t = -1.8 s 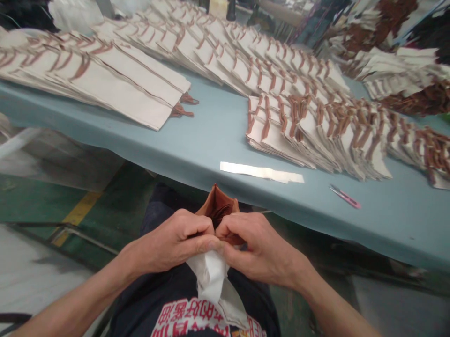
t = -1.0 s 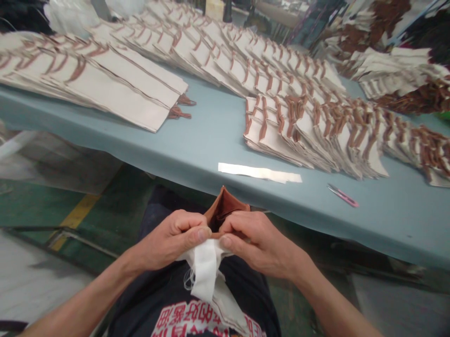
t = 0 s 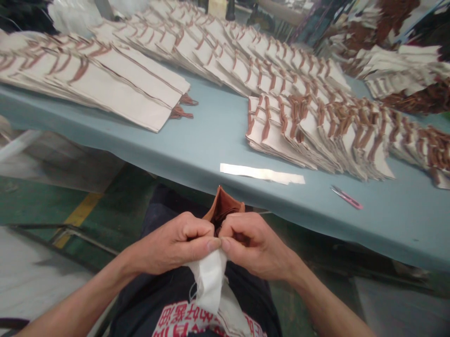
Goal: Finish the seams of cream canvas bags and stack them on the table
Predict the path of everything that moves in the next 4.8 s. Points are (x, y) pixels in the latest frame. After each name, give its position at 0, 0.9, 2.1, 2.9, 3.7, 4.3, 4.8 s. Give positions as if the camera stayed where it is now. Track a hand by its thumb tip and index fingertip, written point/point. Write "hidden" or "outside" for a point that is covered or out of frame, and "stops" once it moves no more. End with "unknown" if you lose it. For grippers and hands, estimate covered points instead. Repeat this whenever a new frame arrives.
cream canvas bag with brown lining: (215, 257) (207, 236) (202, 229) (194, 228) (204, 255) (207, 257) (210, 252)
left hand: (222, 245)/(189, 252) (208, 209)/(191, 231) (205, 195)/(196, 218) (196, 197)/(179, 223) (215, 233)/(189, 254) (217, 231)/(188, 251) (217, 227)/(190, 242)
right hand: (219, 240)/(234, 254) (218, 231)/(221, 240) (211, 236)/(208, 250) (271, 239)/(257, 249) (193, 277)/(194, 208) (205, 245)/(226, 253) (208, 237)/(229, 251)

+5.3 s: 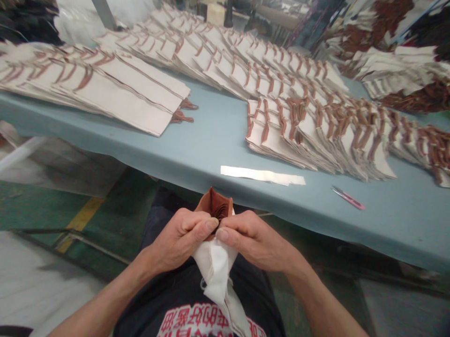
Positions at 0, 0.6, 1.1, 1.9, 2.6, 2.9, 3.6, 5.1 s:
cream canvas bag with brown lining: (217, 255) (221, 244) (222, 245) (218, 246) (214, 246) (215, 246) (213, 248) (216, 250)
left hand: (215, 221)/(191, 241) (214, 226)/(206, 242) (222, 227)/(206, 247) (215, 218)/(195, 242) (214, 199)/(208, 210) (211, 193)/(201, 208) (218, 215)/(203, 235) (214, 246)/(193, 262)
right hand: (213, 233)/(239, 249) (231, 206)/(238, 227) (232, 207)/(238, 229) (224, 208)/(229, 229) (218, 199)/(232, 219) (217, 199)/(230, 219) (222, 202)/(233, 223) (231, 205)/(240, 227)

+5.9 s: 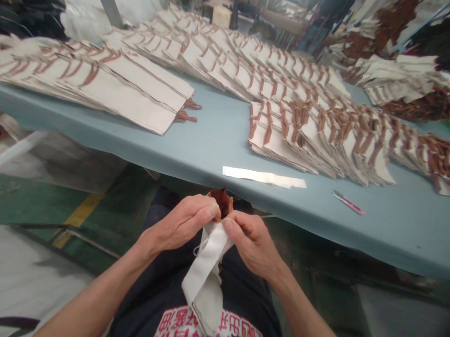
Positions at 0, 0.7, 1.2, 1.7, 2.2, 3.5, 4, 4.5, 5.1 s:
cream canvas bag with brown lining: (212, 255) (214, 255) (214, 256) (212, 254) (212, 256) (210, 256) (208, 258) (205, 262) (212, 259)
left hand: (217, 205)/(210, 229) (237, 220)/(206, 238) (236, 227)/(204, 238) (233, 219)/(210, 243) (230, 226)/(206, 242) (228, 226)/(207, 241) (215, 239)/(187, 250) (213, 245)/(181, 254) (208, 256)/(194, 278)
right hand: (223, 220)/(232, 242) (221, 226)/(231, 241) (219, 231)/(233, 244) (220, 233)/(229, 239) (219, 231)/(227, 239) (218, 229)/(229, 240) (225, 239)/(226, 257) (226, 246)/(231, 265) (224, 247)/(229, 261)

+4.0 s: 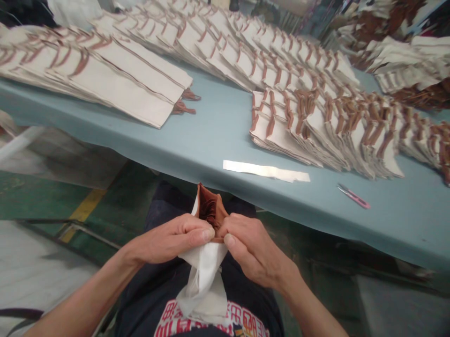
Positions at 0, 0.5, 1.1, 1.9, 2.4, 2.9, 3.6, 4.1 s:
cream canvas bag with brown lining: (208, 255) (205, 259) (212, 255) (208, 261) (211, 253) (215, 218) (222, 222) (254, 268)
left hand: (215, 235)/(186, 246) (212, 242)/(181, 251) (208, 252)/(194, 274) (196, 285)/(173, 299) unknown
right hand: (225, 235)/(227, 253) (226, 243)/(231, 261) (225, 243)/(230, 256) (233, 233)/(228, 241) (226, 215)/(234, 239) (227, 214)/(219, 209) (222, 206)/(217, 207) (255, 244)/(258, 252)

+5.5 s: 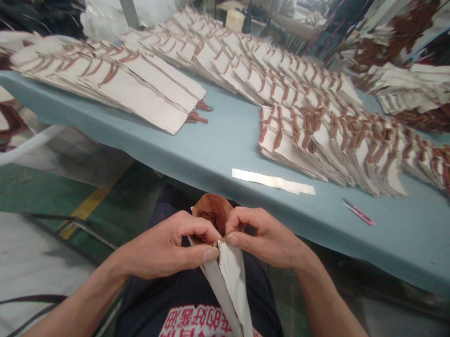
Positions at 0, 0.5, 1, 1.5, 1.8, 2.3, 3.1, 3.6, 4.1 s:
cream canvas bag with brown lining: (224, 264) (226, 270) (227, 268) (223, 274) (218, 273) (222, 275) (222, 245) (227, 240) (218, 240)
left hand: (217, 250)/(219, 259) (210, 255)/(214, 266) (211, 241)/(204, 257) (211, 244)/(198, 262) (207, 243)/(202, 261) (205, 244)/(207, 257) (217, 241)/(217, 258) (217, 237)/(219, 253) (208, 227)/(212, 244)
right hand: (220, 238)/(232, 244) (224, 243)/(236, 252) (225, 243)/(234, 248) (208, 260)/(224, 255) (208, 255)/(219, 256) (217, 249)/(222, 257) (230, 249)/(235, 252) (242, 176)/(243, 181) (246, 172)/(245, 178)

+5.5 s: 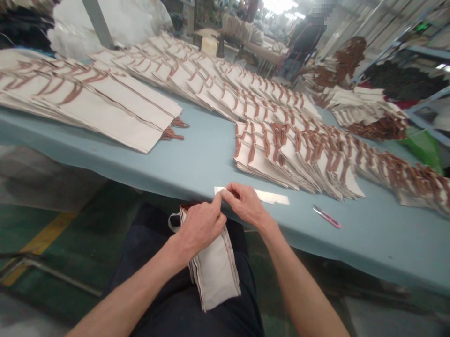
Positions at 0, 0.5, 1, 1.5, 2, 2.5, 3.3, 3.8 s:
long white strip: (259, 196) (259, 196) (258, 196) (256, 195) (257, 196) (264, 197) (251, 191) (255, 190)
left hand: (218, 212)/(220, 198) (212, 211)/(219, 194) (211, 210)/(217, 193) (208, 209)/(216, 191) (204, 209)/(212, 192) (215, 210)/(222, 193) (211, 203)/(213, 183) (225, 209)/(230, 187)
right hand: (224, 190)/(228, 201) (226, 194)/(227, 203) (223, 191)/(227, 200) (218, 191)/(224, 198) (229, 190)/(232, 197) (235, 187)/(239, 193) (257, 190)/(254, 197) (267, 188)/(264, 194)

